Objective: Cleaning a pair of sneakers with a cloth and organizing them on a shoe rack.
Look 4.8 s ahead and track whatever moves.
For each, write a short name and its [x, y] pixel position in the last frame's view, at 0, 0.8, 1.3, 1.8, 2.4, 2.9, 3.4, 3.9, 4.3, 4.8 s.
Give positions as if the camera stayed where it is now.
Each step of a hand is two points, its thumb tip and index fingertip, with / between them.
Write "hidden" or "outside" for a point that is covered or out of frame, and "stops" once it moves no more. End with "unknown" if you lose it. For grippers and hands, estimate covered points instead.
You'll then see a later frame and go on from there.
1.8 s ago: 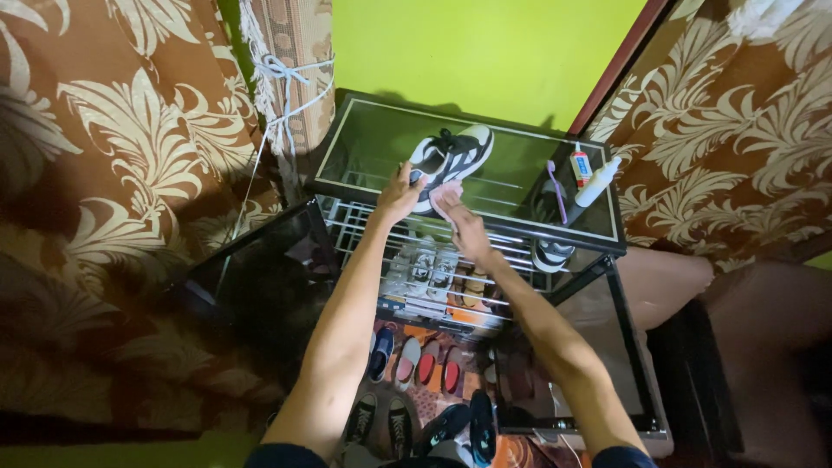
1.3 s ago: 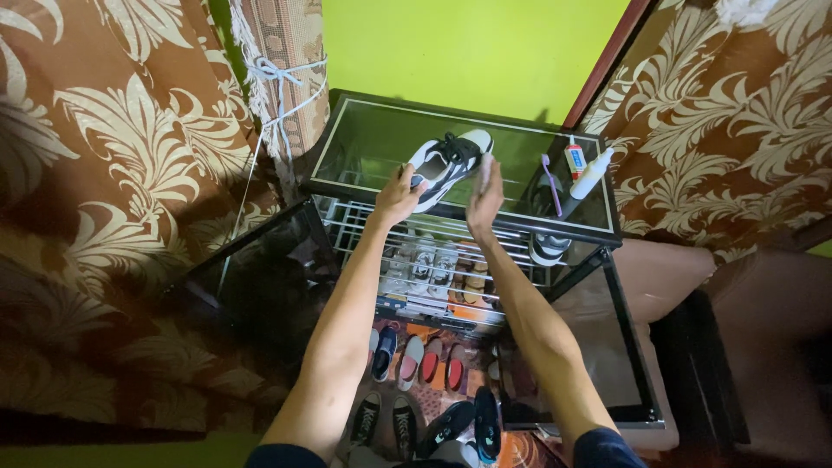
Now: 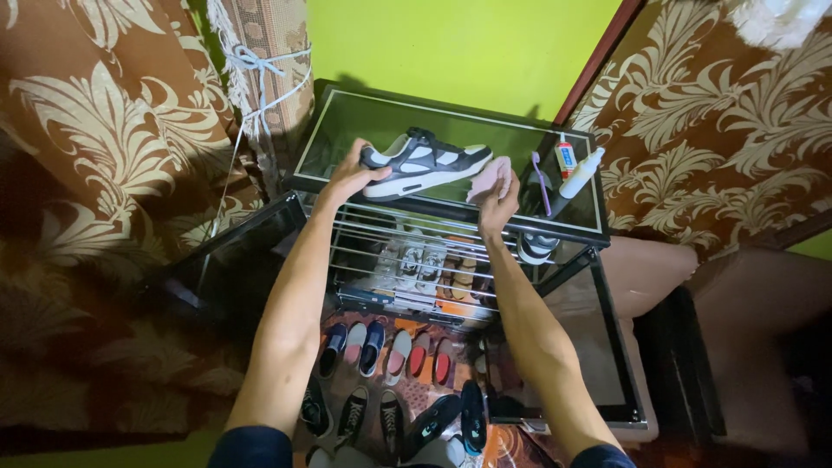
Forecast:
pink cloth: [489, 179] [484, 177] [483, 162] [436, 182] [425, 144] [445, 174] [450, 147] [474, 158] [505, 148] [469, 160]
left hand: [394, 171]/[377, 151] [402, 167]/[359, 144] stops
right hand: [503, 178]/[506, 166] [493, 169]/[502, 161] [471, 192]/[463, 149] [436, 206]/[419, 173] [418, 161]/[403, 133] [444, 196]/[430, 188] [446, 159]/[433, 145] [463, 181]/[450, 170] [506, 159]/[504, 129] [461, 183]/[450, 148]

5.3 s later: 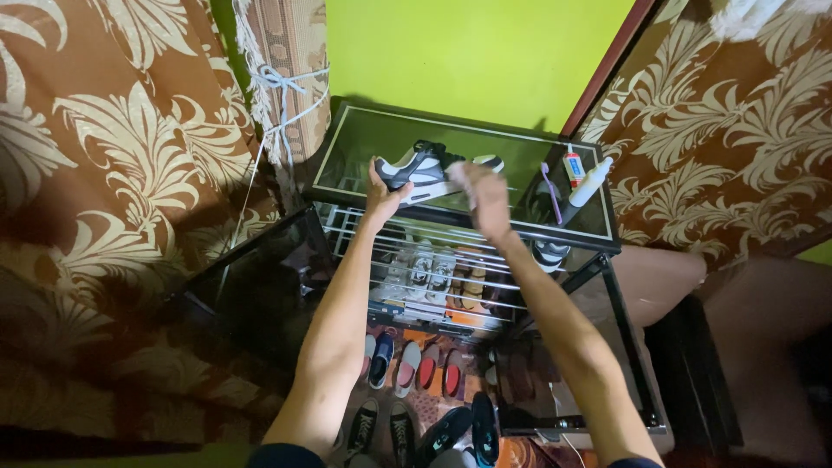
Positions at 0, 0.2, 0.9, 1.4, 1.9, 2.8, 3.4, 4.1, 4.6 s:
black and white sneaker: [435, 170] [436, 171] [428, 171] [431, 169] [437, 182] [435, 200] [436, 201] [429, 193] [426, 194]
pink cloth: [467, 178] [503, 155] [485, 165] [436, 203] [512, 189] [510, 207] [505, 210] [497, 199] [466, 197]
left hand: [413, 187]/[373, 159] [413, 188]/[373, 160] [410, 188]/[370, 160] [408, 186]/[366, 158] [417, 199]/[391, 159] [412, 183]/[380, 151] [439, 214]/[433, 170] [437, 208]/[427, 167] [434, 208]/[425, 168]
right hand: [468, 183]/[462, 166] [512, 160]/[505, 138] [494, 177]/[486, 153] [441, 230]/[431, 197] [523, 191]/[516, 172] [515, 212]/[513, 195] [505, 212]/[509, 197] [498, 215]/[498, 186] [472, 209]/[459, 182]

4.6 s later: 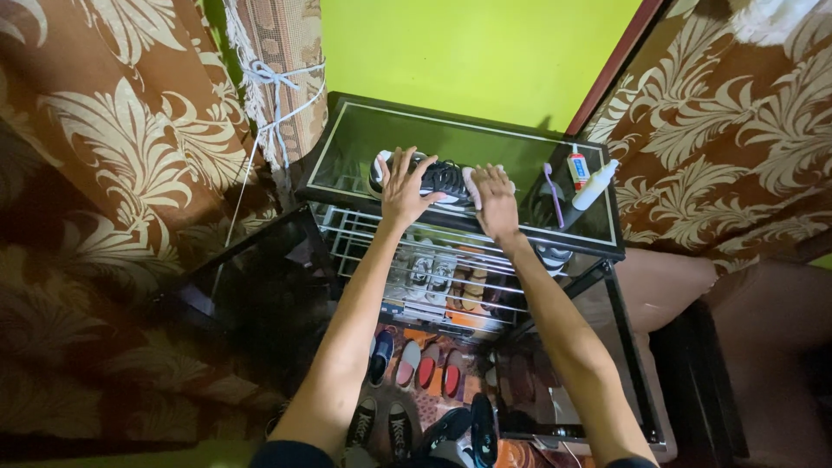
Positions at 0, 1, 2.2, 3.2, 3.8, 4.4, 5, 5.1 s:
black and white sneaker: [438, 182] [440, 184] [437, 177] [436, 173] stops
pink cloth: [477, 186] [489, 189] [505, 202] [504, 201] [505, 201] [501, 200] [496, 211] [494, 213]
left hand: [445, 196]/[437, 156] [444, 199]/[439, 158] [441, 189]/[438, 144] [455, 184]/[423, 154] [430, 174]/[420, 158] [417, 158]/[414, 150] [420, 153]/[419, 140] [422, 152]/[423, 137]
right hand: [483, 198]/[470, 171] [490, 202]/[478, 176] [505, 222]/[504, 190] [502, 222]/[506, 204] [501, 222]/[504, 199] [502, 222]/[505, 203] [489, 229]/[491, 211] [491, 232]/[484, 206]

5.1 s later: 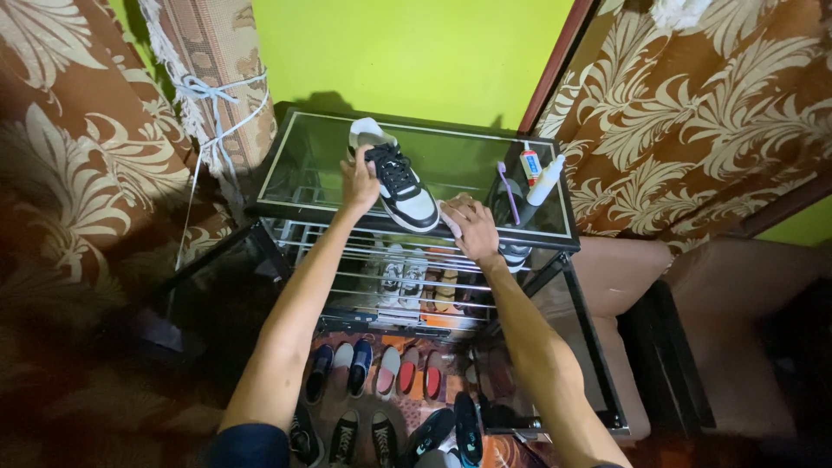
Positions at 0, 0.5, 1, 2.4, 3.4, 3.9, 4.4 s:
black and white sneaker: [394, 178] [396, 173] [397, 171] [404, 182] [403, 178] [407, 182] [418, 175]
pink cloth: [452, 217] [449, 221] [453, 217] [450, 211] [399, 213] [464, 199] [462, 200]
left hand: [375, 162]/[375, 147] [429, 173]/[391, 140] [420, 185]/[398, 136] [358, 210]/[355, 190] [354, 208]/[345, 192] [348, 200]/[342, 186] [402, 221]/[390, 169]
right hand: [451, 236]/[442, 211] [452, 235]/[438, 213] [455, 230]/[452, 217] [454, 225]/[444, 198] [399, 235]/[389, 226] [467, 222]/[461, 184] [464, 221]/[457, 190]

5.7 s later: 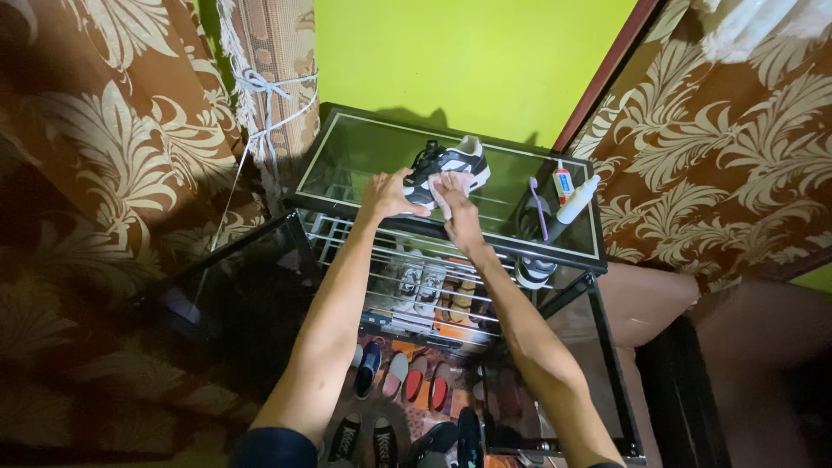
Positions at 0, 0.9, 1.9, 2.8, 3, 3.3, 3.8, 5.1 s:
black and white sneaker: [443, 169] [445, 176] [450, 184] [451, 181] [447, 182] [449, 183] [446, 192] [439, 198]
pink cloth: [450, 187] [477, 195] [496, 190] [477, 210] [482, 193] [450, 210] [520, 190] [512, 215]
left hand: [426, 215]/[411, 175] [427, 218]/[414, 179] [427, 224]/[417, 184] [424, 220]/[417, 180] [423, 223]/[418, 181] [416, 224]/[416, 180] [406, 229]/[414, 176] [397, 226]/[410, 175]
right hand: [451, 204]/[435, 181] [478, 208]/[473, 186] [500, 207]/[499, 168] [474, 223]/[466, 191] [478, 210]/[483, 175] [450, 223]/[433, 201] [518, 192]/[519, 172] [511, 215]/[522, 186]

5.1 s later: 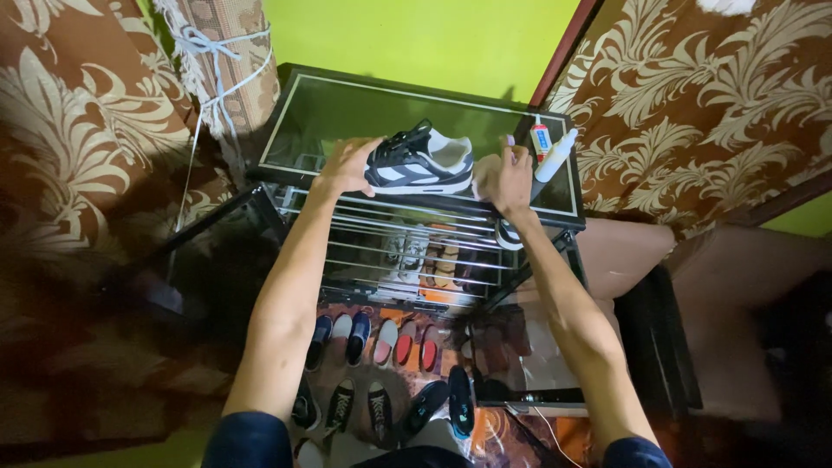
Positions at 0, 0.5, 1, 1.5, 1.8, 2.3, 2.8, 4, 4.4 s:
black and white sneaker: [413, 164] [420, 166] [424, 172] [430, 187] [427, 186] [398, 251] [437, 276] [500, 259] [496, 256]
pink cloth: [490, 177] [513, 187] stops
left hand: [371, 196]/[381, 140] [391, 148]/[375, 129] [463, 206]/[450, 182] [451, 238]/[437, 216] [438, 255]/[431, 239] [411, 312]/[406, 300] [448, 331]/[439, 313] [493, 264]/[490, 241] [490, 259]/[485, 239]
right hand: [491, 177]/[500, 145] [483, 192]/[466, 157] [479, 210]/[473, 187] [466, 241]/[458, 203] [455, 260]/[454, 233] [438, 313]/[431, 296] [458, 332]/[465, 313] [500, 278]/[512, 257] [500, 270]/[512, 247]

